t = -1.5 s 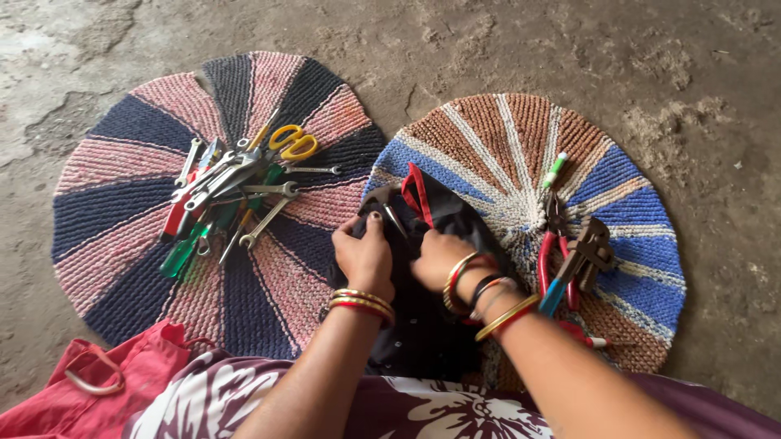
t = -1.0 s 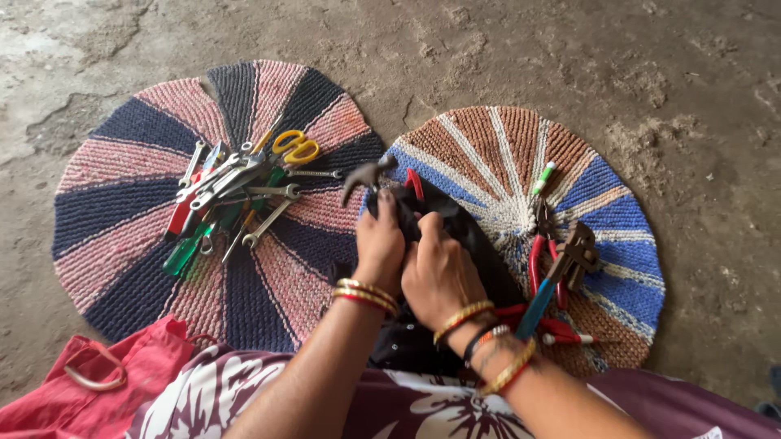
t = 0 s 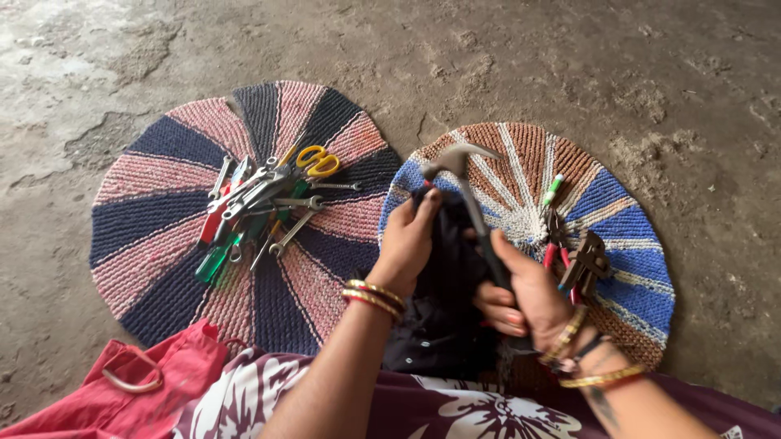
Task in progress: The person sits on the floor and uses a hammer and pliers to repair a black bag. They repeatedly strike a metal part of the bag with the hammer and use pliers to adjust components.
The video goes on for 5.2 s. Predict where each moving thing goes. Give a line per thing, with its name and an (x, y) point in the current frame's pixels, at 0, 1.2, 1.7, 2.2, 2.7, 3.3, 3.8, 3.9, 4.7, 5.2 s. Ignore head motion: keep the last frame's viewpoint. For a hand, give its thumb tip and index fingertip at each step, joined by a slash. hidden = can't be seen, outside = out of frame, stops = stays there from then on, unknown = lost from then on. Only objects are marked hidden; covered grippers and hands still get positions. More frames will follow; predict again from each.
claw hammer with black grip: (482, 234) (462, 232) (494, 220) (474, 242) (474, 251) (497, 240) (514, 244) (508, 248) (332, 183) (285, 176)
black dotted cloth: (433, 305) (427, 312) (431, 306) (432, 312) (438, 316) (437, 306) (448, 314) (443, 309) (388, 302) (391, 299)
left hand: (434, 191)/(446, 205) (397, 172)/(406, 193) (426, 190)/(444, 208) (456, 191)/(439, 197) (457, 204)/(439, 209) (440, 171)/(455, 196) (487, 196)/(480, 210) (484, 190)/(492, 199) (277, 205)/(261, 205) (263, 215)/(259, 224)
right hand: (505, 236)/(473, 248) (458, 237)/(471, 263) (494, 223)/(512, 232) (478, 256)/(503, 257) (481, 264)/(506, 273) (498, 248)/(519, 252) (517, 254)/(532, 251) (510, 259)/(524, 253) (339, 197)/(341, 179) (298, 166)/(299, 177)

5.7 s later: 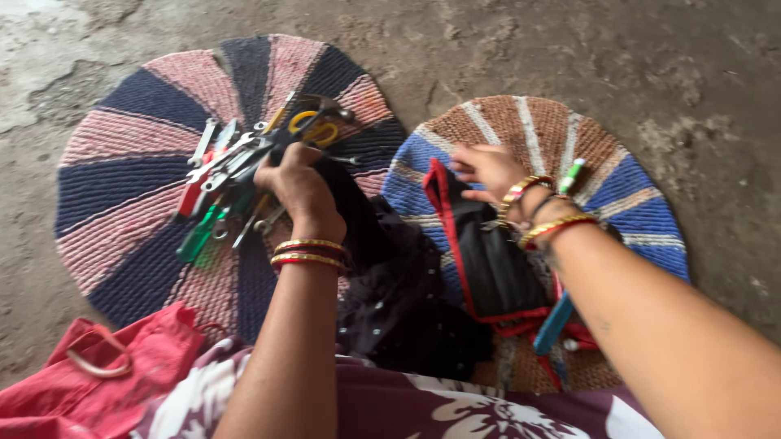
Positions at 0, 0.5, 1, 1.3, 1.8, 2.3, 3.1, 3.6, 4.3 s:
black dotted cloth: (388, 287) (417, 282) (433, 310) (433, 296) (447, 307) (449, 299) (443, 292) (453, 300) (430, 298)
small green and white screwdriver: (570, 177) (565, 176) (579, 180) (603, 217) (648, 239) (628, 225) (614, 222) (726, 240) (653, 216)
left hand: (307, 150)/(278, 152) (432, 172)/(424, 160) (467, 184)/(463, 176) (562, 211)/(559, 213) (574, 194)/(575, 195) (576, 198)/(586, 213) (577, 184)/(576, 178) (618, 239)/(615, 219) (561, 195)/(561, 175)
right hand: (459, 151)/(455, 162) (578, 190)/(564, 169) (577, 191)/(577, 188) (583, 223)/(589, 214) (606, 235)/(601, 245) (605, 236)/(602, 260) (599, 231)/(582, 253) (674, 215)/(657, 208) (655, 223)/(651, 224)

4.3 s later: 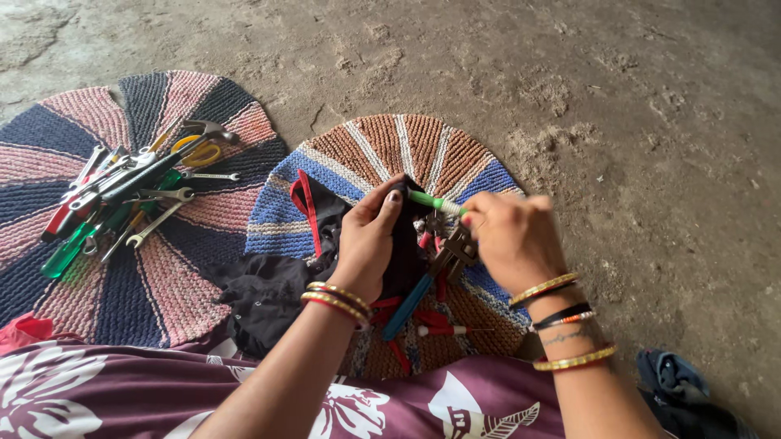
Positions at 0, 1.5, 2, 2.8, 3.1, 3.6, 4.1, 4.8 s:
black dotted cloth: (283, 293) (284, 300) (282, 299) (271, 300) (286, 297) (282, 292) (292, 299) (288, 313)
small green and white screwdriver: (437, 204) (463, 206) (451, 206) (406, 226) (390, 233) (253, 198) (213, 190) (213, 190)
left hand: (398, 195)/(404, 178) (424, 215)/(448, 222) (410, 189)/(403, 189) (376, 188)/(367, 188) (282, 185)/(280, 184) (185, 202)/(184, 180) (214, 202)/(214, 189) (301, 206)/(303, 187)
right hand: (466, 212)/(467, 213) (500, 189)/(514, 181) (449, 206)/(447, 202) (415, 221)/(419, 223) (390, 224)/(391, 207) (266, 192)/(270, 183) (269, 180)/(272, 178) (455, 238)/(466, 228)

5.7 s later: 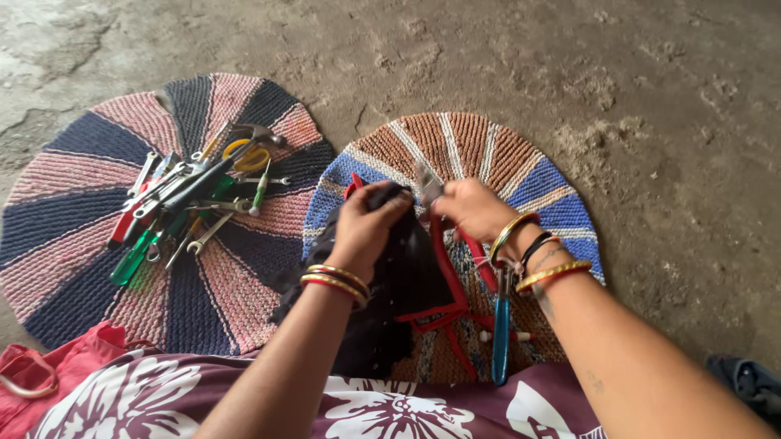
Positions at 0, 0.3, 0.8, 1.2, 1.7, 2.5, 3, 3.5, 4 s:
black dotted cloth: (372, 311) (327, 293) (364, 289) (365, 293) (344, 292) (336, 294) (326, 291) (323, 288) (372, 297)
red-handled pliers: (442, 219) (465, 232) (503, 234) (510, 236) (500, 234) (505, 225) (494, 236) (490, 232) (506, 227)
left hand: (404, 200)/(397, 187) (427, 204)/(402, 186) (474, 216)/(479, 198) (485, 225)/(491, 205) (467, 187)/(471, 173) (449, 192)/(442, 178) (460, 175)/(452, 193) (462, 167)/(456, 177) (503, 211)/(492, 207)
right hand: (433, 207)/(431, 214) (458, 243)/(446, 240) (490, 258)/(475, 245) (489, 253)/(480, 243) (483, 260)/(475, 251) (494, 259)/(502, 255) (517, 256)/(510, 225) (498, 253)/(506, 227) (497, 230)/(497, 240)

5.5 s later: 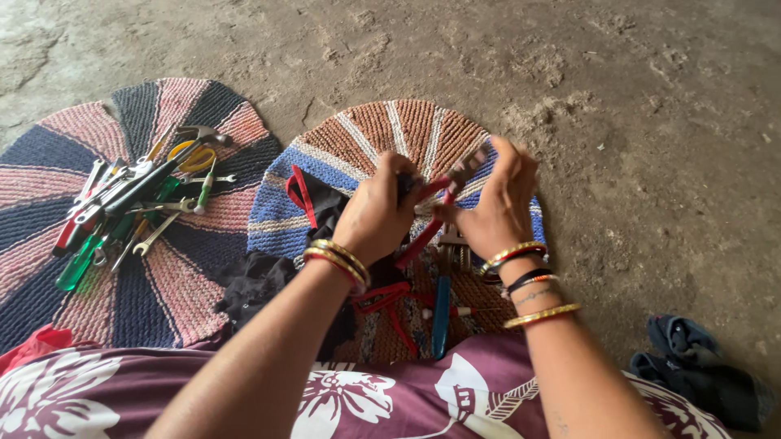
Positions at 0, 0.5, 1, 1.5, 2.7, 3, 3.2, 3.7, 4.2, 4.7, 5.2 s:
black dotted cloth: (269, 287) (260, 286) (343, 282) (331, 300) (255, 286) (258, 283) (259, 287) (251, 278) (256, 283) (294, 283) (305, 285)
red-handled pliers: (445, 193) (410, 207) (398, 215) (404, 213) (397, 204) (391, 204) (385, 207) (381, 204) (383, 195) (446, 161) (476, 165)
left hand: (417, 188)/(406, 166) (364, 148)/(363, 151) (382, 181)/(374, 196) (393, 182)/(391, 190) (352, 167)/(374, 186) (374, 178)/(345, 168) (366, 174)/(329, 161) (351, 156)/(319, 153) (335, 146)/(335, 145) (455, 181)/(459, 152) (464, 187)/(471, 172)
right hand: (445, 172)/(460, 175) (421, 211)/(433, 246) (412, 214)/(410, 229) (419, 211)/(408, 223) (397, 212)/(389, 249) (390, 231)/(400, 258) (381, 238)/(390, 257) (381, 232)/(384, 256) (383, 214)/(370, 214) (486, 182)/(443, 170) (524, 164)/(469, 143)

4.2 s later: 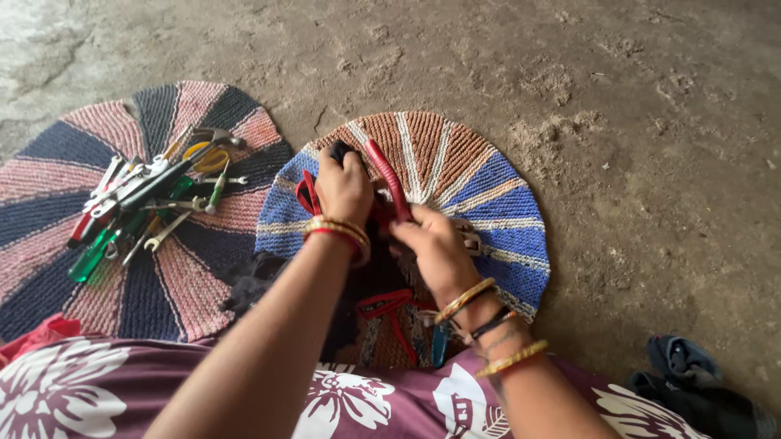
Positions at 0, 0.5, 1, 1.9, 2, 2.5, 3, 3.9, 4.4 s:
black dotted cloth: (269, 280) (305, 282) (316, 283) (317, 287) (316, 288) (325, 291) (324, 291) (344, 291) (335, 287)
red-handled pliers: (395, 201) (457, 172) (486, 177) (487, 186) (487, 186) (507, 192) (510, 177) (520, 182) (504, 173)
left hand: (351, 154)/(351, 152) (465, 191)/(471, 164) (473, 198)/(481, 184) (467, 207)/(470, 191) (466, 197)/(464, 187) (468, 218)/(454, 221) (445, 208)/(440, 208) (466, 204)/(446, 206) (483, 208)/(485, 201)
right hand: (394, 219)/(382, 219) (495, 194)/(454, 180) (533, 178)/(480, 156) (523, 172)/(489, 156) (522, 169)/(490, 153) (523, 167)/(519, 166) (504, 163)/(527, 141) (558, 164)/(523, 144) (540, 159)/(502, 149)

